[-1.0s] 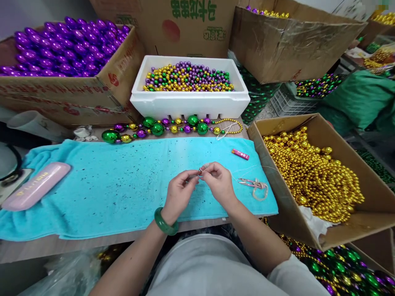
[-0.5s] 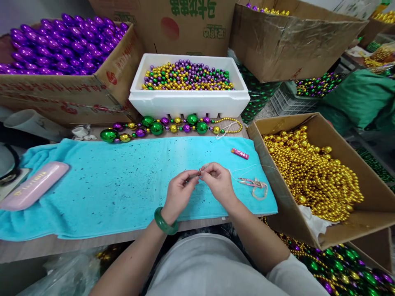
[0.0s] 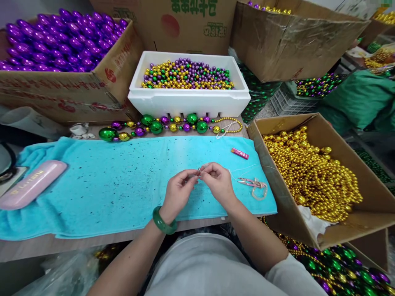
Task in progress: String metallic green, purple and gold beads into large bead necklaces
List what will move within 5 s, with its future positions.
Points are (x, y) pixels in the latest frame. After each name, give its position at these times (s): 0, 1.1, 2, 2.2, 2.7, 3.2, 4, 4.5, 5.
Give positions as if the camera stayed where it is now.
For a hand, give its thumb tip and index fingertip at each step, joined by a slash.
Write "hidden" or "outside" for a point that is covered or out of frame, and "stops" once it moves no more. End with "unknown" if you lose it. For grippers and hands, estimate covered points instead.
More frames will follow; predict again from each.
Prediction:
needle with white thread: (199, 172) (200, 171) (183, 143) (186, 145) (187, 158) (192, 159) stops
left hand: (199, 177)/(200, 173) (200, 179)/(204, 174) (193, 144)/(194, 140) (194, 145)/(195, 142) (200, 158)/(200, 157) unknown
right hand: (201, 174)/(203, 176) (203, 171)/(203, 172) outside (349, 121)/(353, 125) (233, 158)/(232, 158) (365, 186)/(361, 185) (314, 209)/(305, 205) (306, 212)/(301, 210) (365, 198)/(347, 192)

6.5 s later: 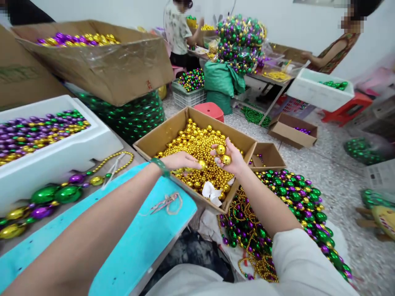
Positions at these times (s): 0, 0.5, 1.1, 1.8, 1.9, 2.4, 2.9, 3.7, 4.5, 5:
handful of large gold beads: (223, 155) (137, 171) outside outside outside stops
handful of large gold beads: (201, 165) (97, 202) outside outside outside stops
left hand: (201, 170)/(194, 174) (86, 191)/(111, 189) outside outside outside unknown
right hand: (226, 137)/(211, 148) (120, 149)/(108, 165) outside outside outside outside outside outside outside unknown

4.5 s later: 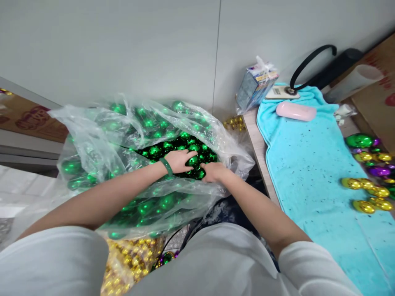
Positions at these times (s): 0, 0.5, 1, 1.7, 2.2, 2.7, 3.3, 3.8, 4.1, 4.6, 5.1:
handful of large green beads: (195, 162) (195, 157) (196, 158) (229, 156) (342, 168) (343, 165) (346, 168) (350, 171) stops
left hand: (192, 168)/(195, 153) (196, 144)/(195, 142) (196, 142)/(198, 149) (237, 129)/(240, 138) (377, 151)/(355, 160) (365, 148)/(349, 139) (371, 147)/(351, 146) (351, 133)/(335, 132) outside outside outside
right hand: (203, 180)/(200, 169) (202, 149)/(199, 152) (207, 148)/(201, 150) (259, 138)/(240, 145) (369, 167)/(353, 168) (349, 182)/(368, 185) (371, 176)/(374, 176) outside (385, 237)/(386, 234) (362, 232)/(368, 231) unknown

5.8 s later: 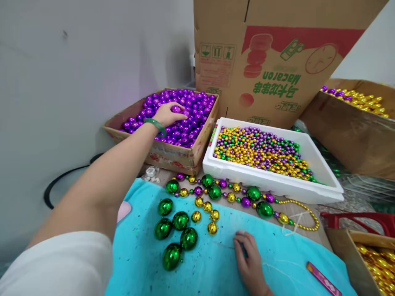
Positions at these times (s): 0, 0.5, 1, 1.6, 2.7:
handful of large purple beads: (178, 110) (144, 117) (148, 120) (185, 179) (201, 266)
pair of large purple beads: hidden hidden hidden (231, 223) (213, 239)
left hand: (186, 118)/(184, 110) (154, 114)/(149, 110) (155, 116)/(152, 112) (192, 188)/(192, 174) (203, 284)/(195, 259)
right hand: (237, 241)/(234, 237) (174, 141)/(178, 139) unknown

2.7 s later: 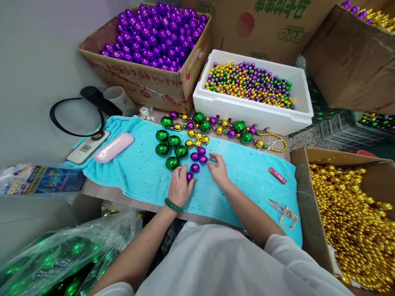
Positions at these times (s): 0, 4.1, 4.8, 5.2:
handful of large purple beads: (193, 169) (193, 160) stops
handful of small gold beads: hidden (254, 116) (228, 134) (220, 140)
right hand: (207, 162)/(208, 155) (262, 105)/(256, 102) (230, 135)/(225, 124) (213, 141)/(209, 139)

